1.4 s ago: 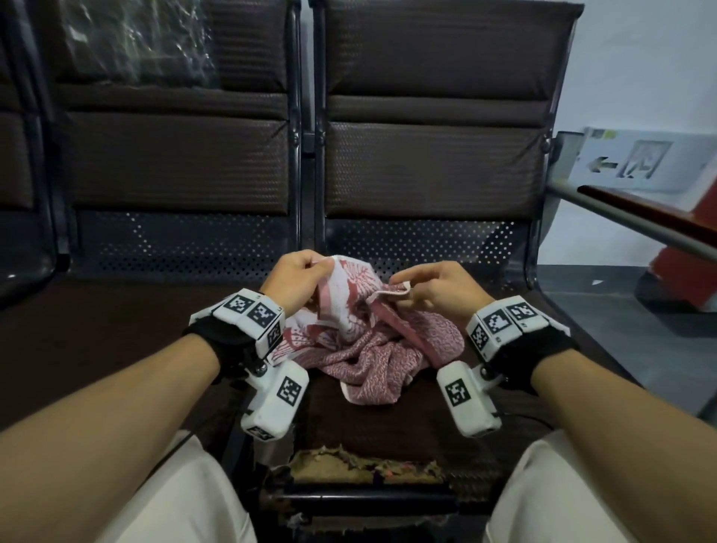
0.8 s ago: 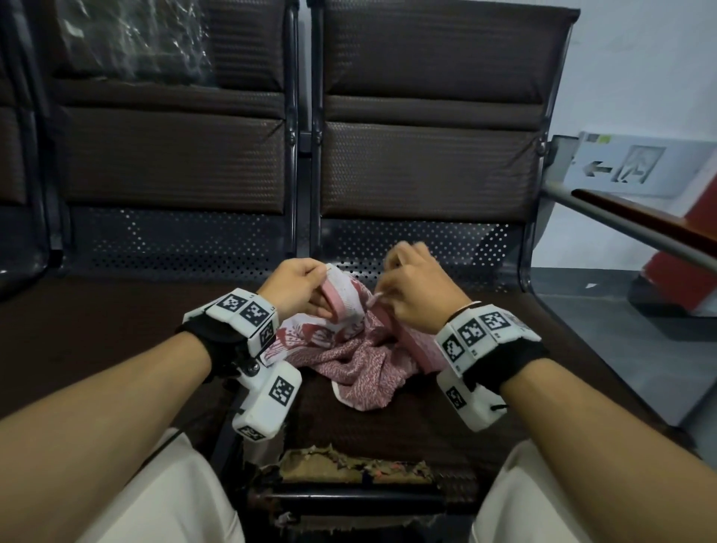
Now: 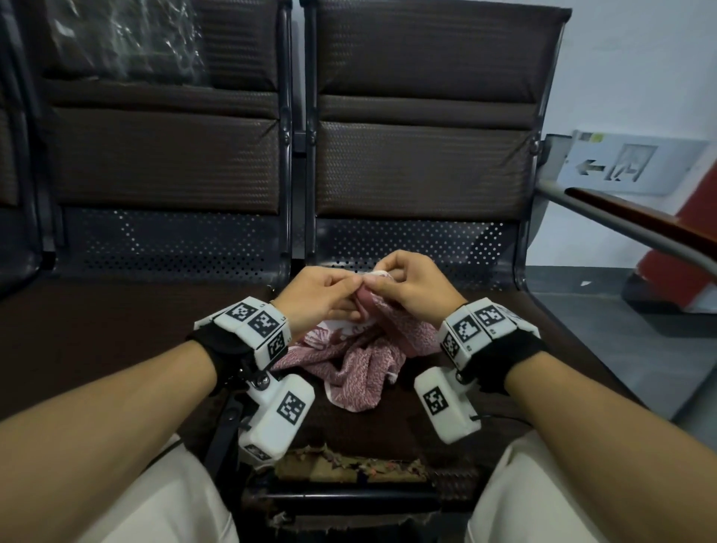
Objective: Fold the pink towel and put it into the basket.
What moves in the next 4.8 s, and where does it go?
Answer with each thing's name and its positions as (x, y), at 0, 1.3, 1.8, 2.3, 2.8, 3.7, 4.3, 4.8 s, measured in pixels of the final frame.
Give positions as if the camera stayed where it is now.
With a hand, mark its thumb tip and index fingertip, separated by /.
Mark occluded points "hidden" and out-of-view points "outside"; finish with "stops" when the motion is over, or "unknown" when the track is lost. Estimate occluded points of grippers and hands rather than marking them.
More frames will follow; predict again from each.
pink patterned towel: (363, 345) (347, 358) (345, 349) (333, 379) (339, 381) (338, 412) (338, 435) (319, 424)
left hand: (359, 279)/(373, 286) (271, 268)/(272, 291) (264, 290)/(268, 295) (227, 232)/(220, 224) (243, 243)/(245, 249) (318, 250)/(327, 251) (347, 268)/(364, 273) (296, 250)/(306, 264)
right hand: (364, 280)/(376, 280) (441, 326)/(450, 321) (444, 264)/(454, 278) (488, 226)/(483, 224) (467, 263)/(479, 264) (382, 258)/(388, 264) (342, 278)/(363, 277) (356, 312)/(386, 313)

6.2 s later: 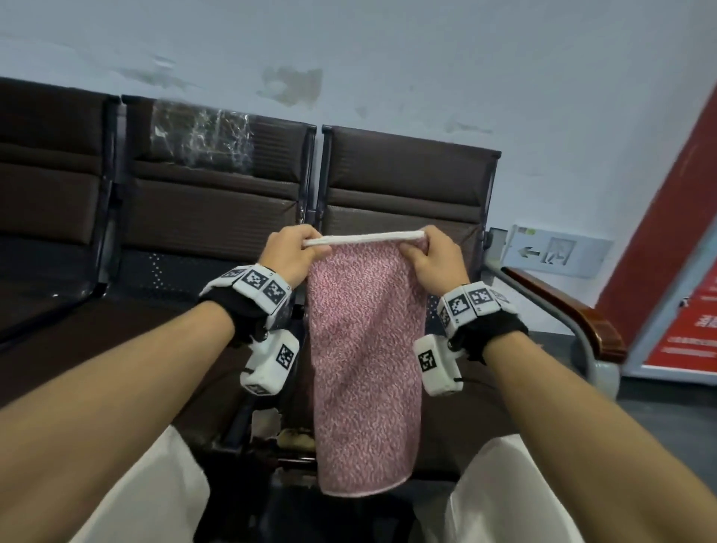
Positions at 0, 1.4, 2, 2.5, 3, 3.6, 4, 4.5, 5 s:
pink patterned towel: (365, 358) (371, 410) (366, 407) (361, 397) (363, 401) (362, 393) (367, 373) (435, 330) (676, 472)
left hand: (329, 247)/(324, 247) (346, 389)/(343, 360) (340, 385)/(331, 352) (358, 433)/(353, 407) (332, 389)/(329, 394) (332, 373)/(333, 371) (367, 367)/(356, 345) (424, 343)/(426, 332) (655, 455)/(642, 442)
right hand: (401, 245)/(409, 249) (395, 383)/(398, 372) (393, 410)/(401, 384) (392, 434)/(379, 411) (393, 426)/(391, 395) (385, 378)/(411, 391) (378, 351)/(390, 355) (463, 297)/(474, 286) outside

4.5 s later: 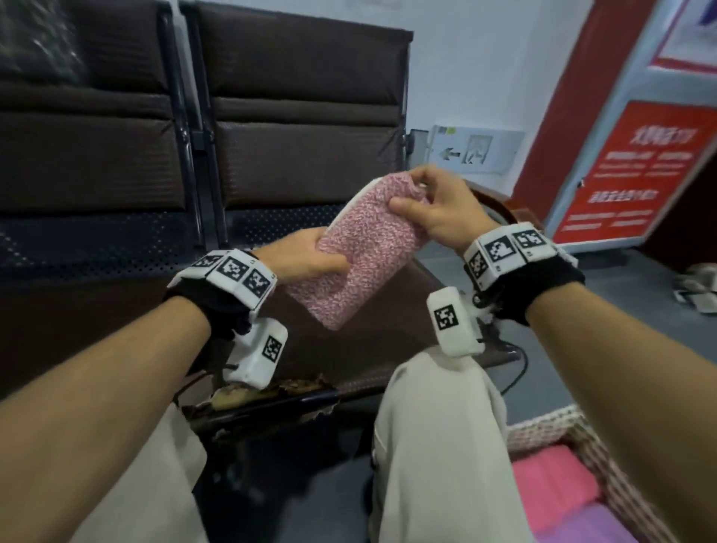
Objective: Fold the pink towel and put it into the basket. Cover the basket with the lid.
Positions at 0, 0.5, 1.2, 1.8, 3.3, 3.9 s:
pink patterned towel: (364, 246) (603, 335) (602, 390) outside stops
woven wicker basket lid: hidden hidden hidden (694, 518) outside outside
left hand: (354, 264)/(355, 251) (585, 324)/(572, 314) (584, 390)/(575, 380) (570, 542)/(584, 542) (594, 415)/(606, 406) (619, 365)/(633, 389)
right hand: (390, 202)/(401, 188) (654, 307)/(648, 304) (635, 395)/(631, 381) (624, 530)/(633, 526) outside outside

